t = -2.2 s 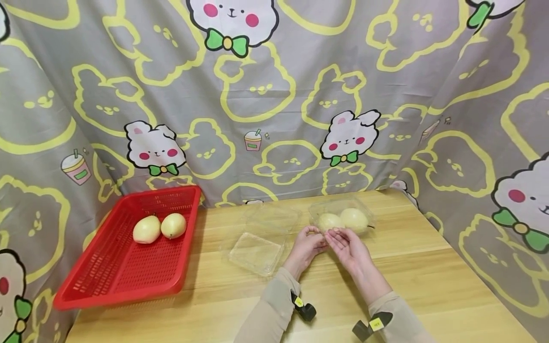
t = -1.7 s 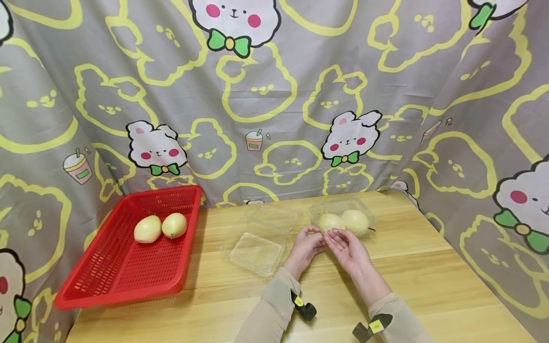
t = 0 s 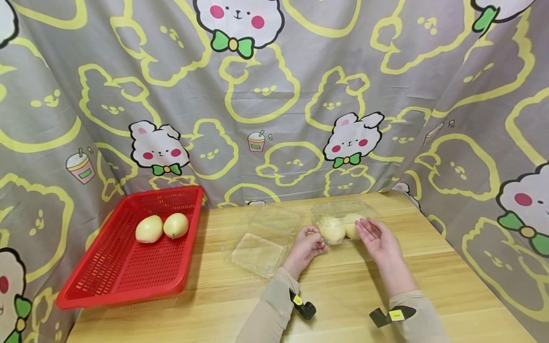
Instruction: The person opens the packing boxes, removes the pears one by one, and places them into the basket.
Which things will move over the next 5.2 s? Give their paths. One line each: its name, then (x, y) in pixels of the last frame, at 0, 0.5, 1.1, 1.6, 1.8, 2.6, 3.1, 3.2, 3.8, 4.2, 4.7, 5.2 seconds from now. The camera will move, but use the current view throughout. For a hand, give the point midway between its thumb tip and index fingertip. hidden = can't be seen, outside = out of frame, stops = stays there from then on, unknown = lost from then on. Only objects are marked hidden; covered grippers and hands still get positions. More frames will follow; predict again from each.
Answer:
left hand: (321, 238) (322, 239) (322, 240) (323, 242) (324, 241) (324, 235) (324, 232) (324, 233) (324, 228) stops
right hand: (372, 220) (380, 217) (380, 213) (378, 212) (376, 211) (376, 207) (376, 200) (376, 199) (375, 197) (374, 192) (370, 180) (369, 182)

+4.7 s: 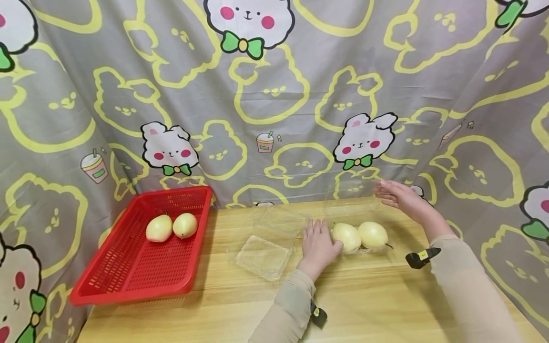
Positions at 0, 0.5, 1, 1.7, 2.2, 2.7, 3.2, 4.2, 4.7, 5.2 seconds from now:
right hand: (382, 182) (381, 185) (379, 196) (377, 205) (378, 212) (381, 218) (385, 220) (390, 224) stops

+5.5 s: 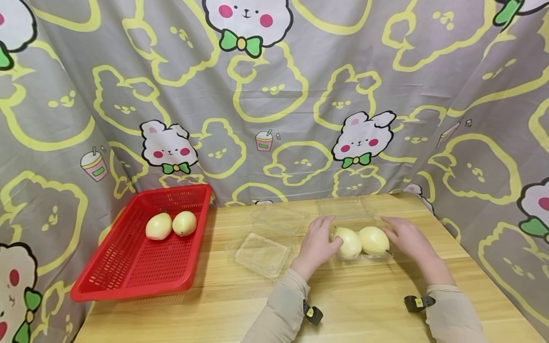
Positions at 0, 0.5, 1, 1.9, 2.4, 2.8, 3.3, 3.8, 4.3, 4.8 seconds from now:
left hand: (339, 227) (344, 231) (352, 237) (358, 239) (359, 242) (360, 244) (359, 249) (361, 248) (361, 233) (358, 230)

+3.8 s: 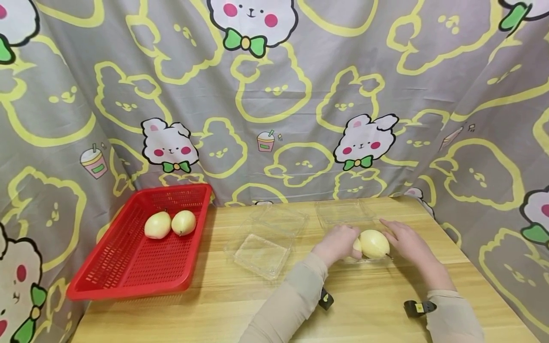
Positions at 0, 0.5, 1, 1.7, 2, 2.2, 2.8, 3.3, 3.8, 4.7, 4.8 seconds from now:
pale yellow pear: (350, 244) (349, 240) (346, 238) (341, 232) (335, 225) (330, 222) (312, 212) (298, 207) (281, 203) (251, 201) (249, 200)
left hand: (361, 251) (362, 236) (359, 233) (349, 225) (341, 219) (336, 216) (318, 205) (302, 200) (284, 196) (251, 192) (249, 191)

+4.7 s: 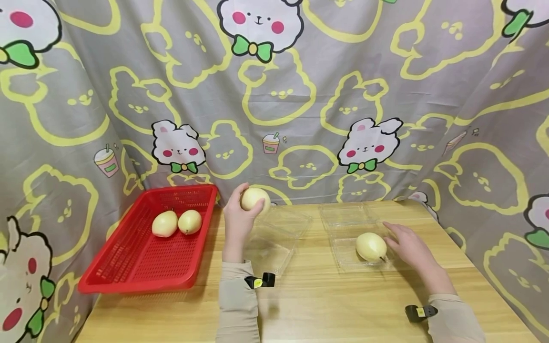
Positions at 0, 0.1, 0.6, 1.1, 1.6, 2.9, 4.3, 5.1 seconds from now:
pale yellow pear: (256, 201) (254, 200) (241, 198) (225, 199) (208, 197) (175, 189) (166, 197) (168, 205)
left hand: (256, 192) (254, 191) (240, 190) (224, 190) (207, 187) (172, 179) (162, 185) (166, 193)

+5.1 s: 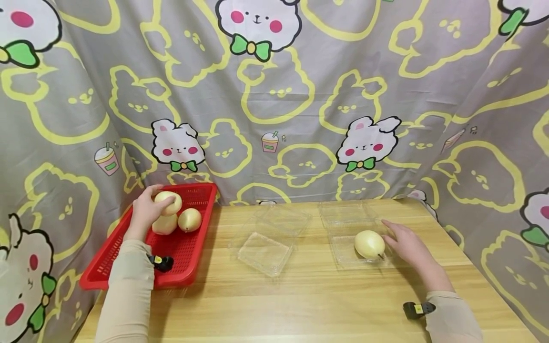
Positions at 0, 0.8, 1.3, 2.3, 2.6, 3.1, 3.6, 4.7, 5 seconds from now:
pale yellow pear: (167, 203) (173, 210) (177, 212) (178, 226) (179, 227) (179, 229) (177, 237) stops
left hand: (166, 191) (175, 200) (180, 204) (185, 220) (187, 221) (185, 219) (183, 220) (169, 205) (163, 198)

